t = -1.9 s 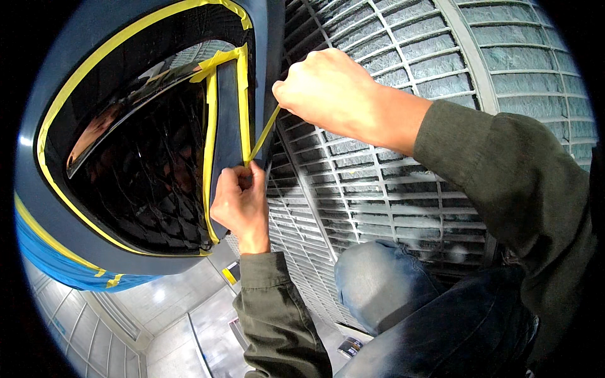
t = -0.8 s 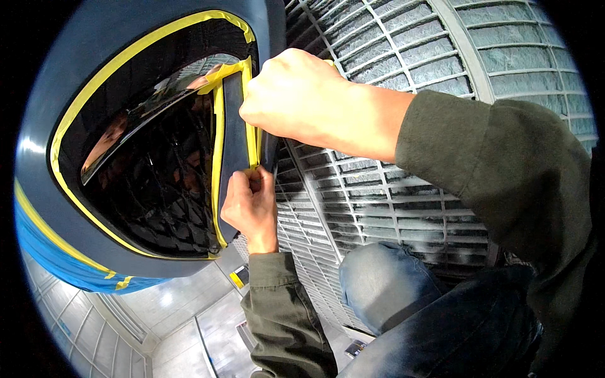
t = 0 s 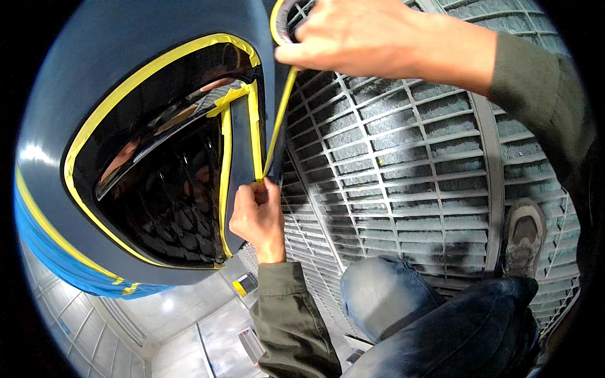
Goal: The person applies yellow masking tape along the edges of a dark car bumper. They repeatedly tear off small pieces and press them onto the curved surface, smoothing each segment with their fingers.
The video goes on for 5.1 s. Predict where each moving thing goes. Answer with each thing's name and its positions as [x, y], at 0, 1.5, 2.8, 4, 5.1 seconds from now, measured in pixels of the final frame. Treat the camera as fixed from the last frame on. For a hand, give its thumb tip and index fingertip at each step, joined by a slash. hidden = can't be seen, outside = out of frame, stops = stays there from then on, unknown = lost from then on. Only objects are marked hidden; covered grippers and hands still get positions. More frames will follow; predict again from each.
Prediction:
roll of yellow masking tape: [291, 21] hidden [294, 12] outside outside
left hand: [266, 180]/[261, 190] [262, 167]/[257, 177] [262, 118]/[257, 130] [261, 100]/[258, 111] [258, 79]/[260, 93]
right hand: [310, 59]/[326, 49] [274, 58]/[278, 52] [306, 49]/[309, 42] [263, 35]/[264, 28] [265, 42]/[267, 33]

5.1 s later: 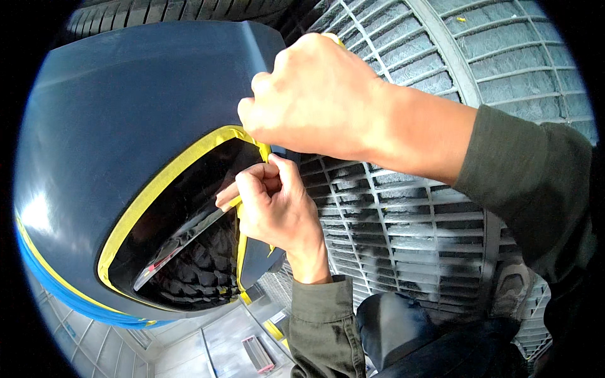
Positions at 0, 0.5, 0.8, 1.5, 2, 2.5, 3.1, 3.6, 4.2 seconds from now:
roll of yellow masking tape: [330, 40] [289, 38] [373, 141] [448, 292] [467, 275] [478, 277] [428, 253] [408, 257] [385, 260]
left hand: [272, 155]/[276, 174] [281, 151]/[280, 168] [282, 145]/[285, 160] [283, 166]/[290, 141] [281, 189]/[283, 157] [298, 194]/[284, 170] [298, 242]/[287, 220] [290, 250]/[289, 213] [299, 252]/[285, 214]
right hand: [280, 118]/[281, 107] [283, 128]/[284, 113] [181, 40]/[187, 25] [435, 296]/[440, 291] [458, 279]/[462, 272] [470, 281]/[477, 274] [427, 264]/[440, 258] [385, 275]/[401, 270] [383, 279]/[386, 270]

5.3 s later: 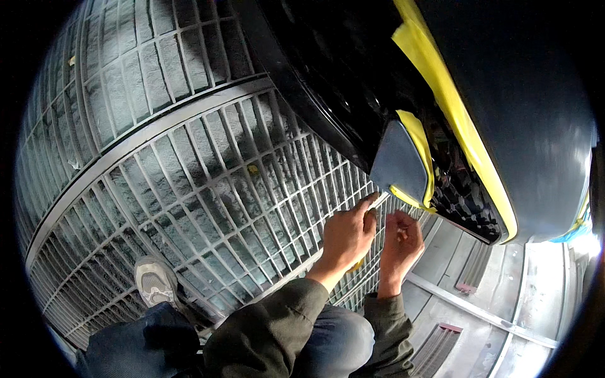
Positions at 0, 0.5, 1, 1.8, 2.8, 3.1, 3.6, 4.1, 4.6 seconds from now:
roll of yellow masking tape: [356, 264] [364, 260] [366, 261] [358, 258] [354, 257] [353, 259] [346, 243] [340, 223] [347, 223]
left hand: [374, 210]/[375, 194] [380, 210]/[385, 187] [382, 209]/[386, 187] [378, 208]/[382, 190] [381, 201]/[381, 185] [379, 202]/[381, 185] [376, 195]/[378, 183] [371, 180]/[370, 174] [380, 178]/[372, 177]
right hand: [389, 219]/[393, 214] [396, 194]/[400, 191] [395, 194]/[398, 190] [395, 192]/[392, 196] [390, 188]/[389, 197] [392, 187]/[393, 200] [387, 202]/[383, 211] [379, 189]/[387, 187] [378, 182]/[380, 184]

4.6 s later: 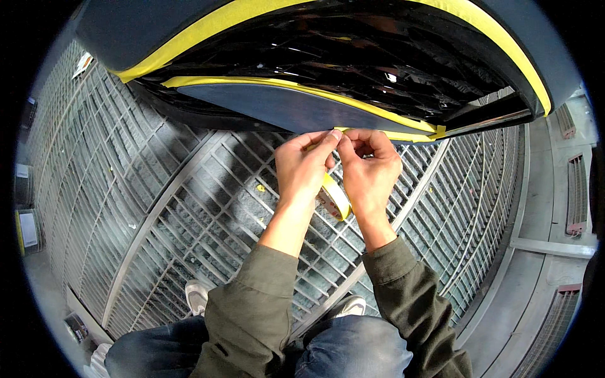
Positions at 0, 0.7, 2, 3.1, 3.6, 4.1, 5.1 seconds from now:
roll of yellow masking tape: [333, 198] [341, 195] [365, 198] [400, 203] [400, 207] [403, 206] [405, 165]
left hand: [337, 132]/[337, 138] [335, 127]/[339, 142] [368, 143]/[363, 145] [410, 135]/[396, 156] [360, 157]/[363, 150] [354, 172]/[357, 177] [338, 135]/[317, 138]
right hand: [343, 138]/[347, 139] [352, 142]/[358, 141] [375, 195]/[364, 200] unknown

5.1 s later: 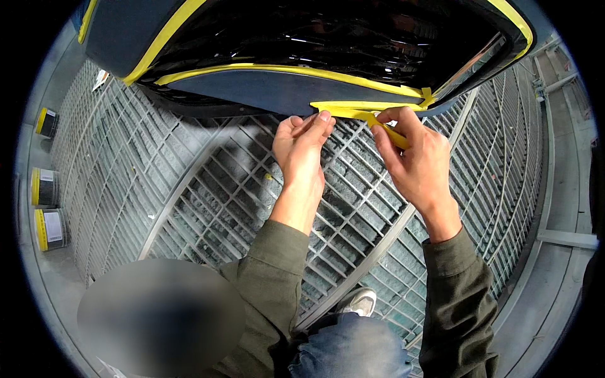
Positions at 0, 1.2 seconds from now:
left hand: [325, 113]/[305, 118] [323, 112]/[319, 120]

